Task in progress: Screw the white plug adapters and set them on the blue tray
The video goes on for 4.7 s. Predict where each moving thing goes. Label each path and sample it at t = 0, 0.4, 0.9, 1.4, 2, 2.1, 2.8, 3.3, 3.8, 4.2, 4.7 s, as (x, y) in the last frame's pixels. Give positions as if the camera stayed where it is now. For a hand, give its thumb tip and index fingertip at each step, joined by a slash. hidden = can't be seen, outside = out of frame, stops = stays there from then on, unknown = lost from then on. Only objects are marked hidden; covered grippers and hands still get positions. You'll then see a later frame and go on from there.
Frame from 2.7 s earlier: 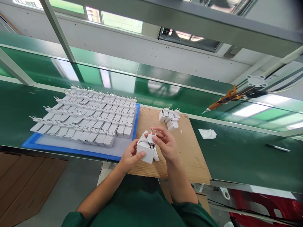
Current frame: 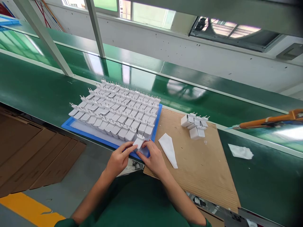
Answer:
white plug adapter: (197, 132) (197, 132) (197, 132) (197, 132) (191, 141) (183, 148) (180, 151) (179, 153) (174, 149) (173, 151) (178, 153)
orange hanging pneumatic tool: (291, 117) (291, 117) (291, 117) (291, 117) (291, 117) (291, 117) (291, 117) (301, 112) hidden hidden hidden
left hand: (126, 151)/(137, 147) (128, 149)/(136, 142) (130, 146)/(132, 142) (135, 153)/(137, 165) (176, 157)/(180, 149) (178, 158)/(181, 145) (180, 157)/(181, 147) (186, 164)/(178, 144) (178, 156)/(175, 141) (175, 156)/(178, 142) (180, 158)/(185, 144)
right hand: (138, 151)/(141, 150) (138, 146)/(139, 147) (144, 146)/(143, 147) (177, 143)/(178, 138) (187, 145)/(191, 140) (182, 154)/(188, 142) (186, 151)/(190, 142) (252, 119)/(272, 112) (274, 177)/(267, 153) (299, 219)/(285, 174) (283, 199)/(281, 169)

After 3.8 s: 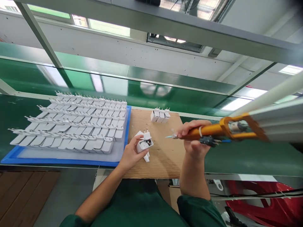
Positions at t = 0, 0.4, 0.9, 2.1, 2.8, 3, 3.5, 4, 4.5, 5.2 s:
white plug adapter: (145, 144) (145, 147) (148, 148) (146, 146) (149, 148) (149, 148) (149, 148) (149, 148) (147, 150) (142, 150)
orange hanging pneumatic tool: (224, 127) hidden hidden hidden hidden hidden hidden hidden hidden (222, 135)
left hand: (148, 150)/(144, 137) (147, 151)/(147, 137) (149, 151)/(151, 138) (152, 153)/(147, 138) (156, 155)/(148, 139) (156, 155)/(149, 139) (156, 155)/(149, 140) (156, 155)/(150, 140) (155, 156)/(149, 142) (147, 154)/(142, 139)
right hand: (193, 143)/(192, 127) (196, 167)/(192, 139) (189, 157)/(191, 136) (197, 178)/(192, 144) (193, 174)/(186, 141) (195, 174)/(185, 143) (199, 179)/(187, 144) (198, 179)/(187, 144) (199, 177)/(187, 143) (200, 139)/(199, 126)

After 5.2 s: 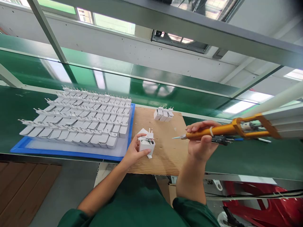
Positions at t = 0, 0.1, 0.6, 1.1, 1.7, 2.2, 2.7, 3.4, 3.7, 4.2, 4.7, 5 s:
white plug adapter: (147, 146) (146, 145) (147, 143) (145, 142) (143, 151) (141, 153) (139, 155) (122, 148) (118, 147) (120, 141) stops
orange hanging pneumatic tool: (237, 127) (232, 122) (217, 95) stops
left hand: (152, 150)/(146, 136) (153, 150)/(147, 137) (152, 147)/(146, 135) (149, 147)/(144, 135) (142, 148)/(139, 136) (140, 149)/(138, 136) (139, 151)/(136, 141) (127, 152)/(123, 151) (120, 155)/(120, 147) (119, 148)/(122, 139) (120, 148)/(121, 141) (126, 152)/(131, 148)
right hand: (206, 136)/(205, 124) (199, 125)/(205, 120) (190, 129)/(201, 122) (153, 145)/(149, 139) (150, 139)/(147, 134) (149, 147)/(145, 143) (149, 150)/(145, 147) (128, 153)/(126, 143) (123, 155)/(123, 143) (123, 148)/(123, 141) (167, 116)/(176, 108) (167, 124)/(177, 111)

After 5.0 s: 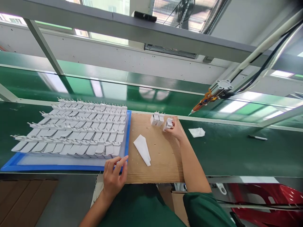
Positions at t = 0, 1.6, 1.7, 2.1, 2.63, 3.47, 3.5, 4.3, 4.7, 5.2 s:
white plug adapter: (168, 125) (139, 151) (139, 151) (142, 147) (144, 150) (145, 151) (145, 151) (145, 151) (143, 151) (146, 151)
orange hanging pneumatic tool: (208, 97) (206, 99) (205, 98) (211, 114) (243, 144) (244, 141) (243, 141) (243, 142) (246, 145) hidden
left hand: (124, 162)/(127, 158) (144, 158)/(139, 145) (144, 158)/(139, 146) (145, 153)/(141, 143) (147, 153)/(146, 142) (148, 155)/(148, 143) (148, 155)/(148, 143) (147, 155)/(147, 143) (147, 155)/(146, 143) (152, 159)/(146, 145)
right hand: (163, 129)/(173, 115) (196, 111)/(205, 105) (195, 108)/(198, 103) (189, 122)/(194, 116) (189, 171)/(185, 139) (190, 163)/(187, 139) (190, 163)/(187, 139) (188, 162)/(191, 140) (191, 170)/(191, 140) (190, 179)/(189, 144)

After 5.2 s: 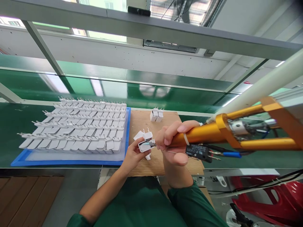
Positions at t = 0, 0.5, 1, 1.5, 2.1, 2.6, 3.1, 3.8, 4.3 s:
orange hanging pneumatic tool: hidden hidden hidden hidden hidden hidden hidden (208, 105) (196, 92)
left hand: (151, 152)/(146, 140) (155, 152)/(150, 139) (155, 153)/(152, 140) (155, 154)/(151, 140) (154, 154)/(150, 141) (154, 154)/(150, 140) (153, 152)/(148, 141) (149, 153)/(145, 142) (148, 149)/(144, 138)
right hand: (181, 164)/(181, 133) (184, 162)/(180, 133) (188, 163)/(182, 135) (189, 165)/(184, 135) (188, 164)/(183, 135) (188, 163)/(184, 136) (189, 164)/(183, 133) (186, 117)/(198, 110) (161, 142)/(158, 139)

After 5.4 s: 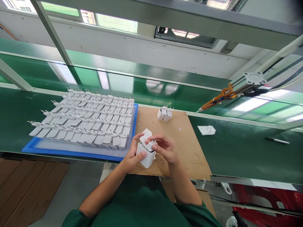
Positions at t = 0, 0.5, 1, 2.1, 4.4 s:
white plug adapter: (146, 154) (144, 156) (142, 157) (114, 163) (26, 141)
white plug adapter: (169, 115) (169, 115) (169, 115) (169, 115) (170, 123)
left hand: (146, 152)/(143, 135) (145, 154)/(143, 137) (145, 157)/(144, 140) (126, 154)/(128, 147) unknown
right hand: (152, 147)/(150, 140) (153, 152)/(149, 146) (154, 155)/(151, 150) (131, 171)/(133, 145) (165, 127)/(174, 114)

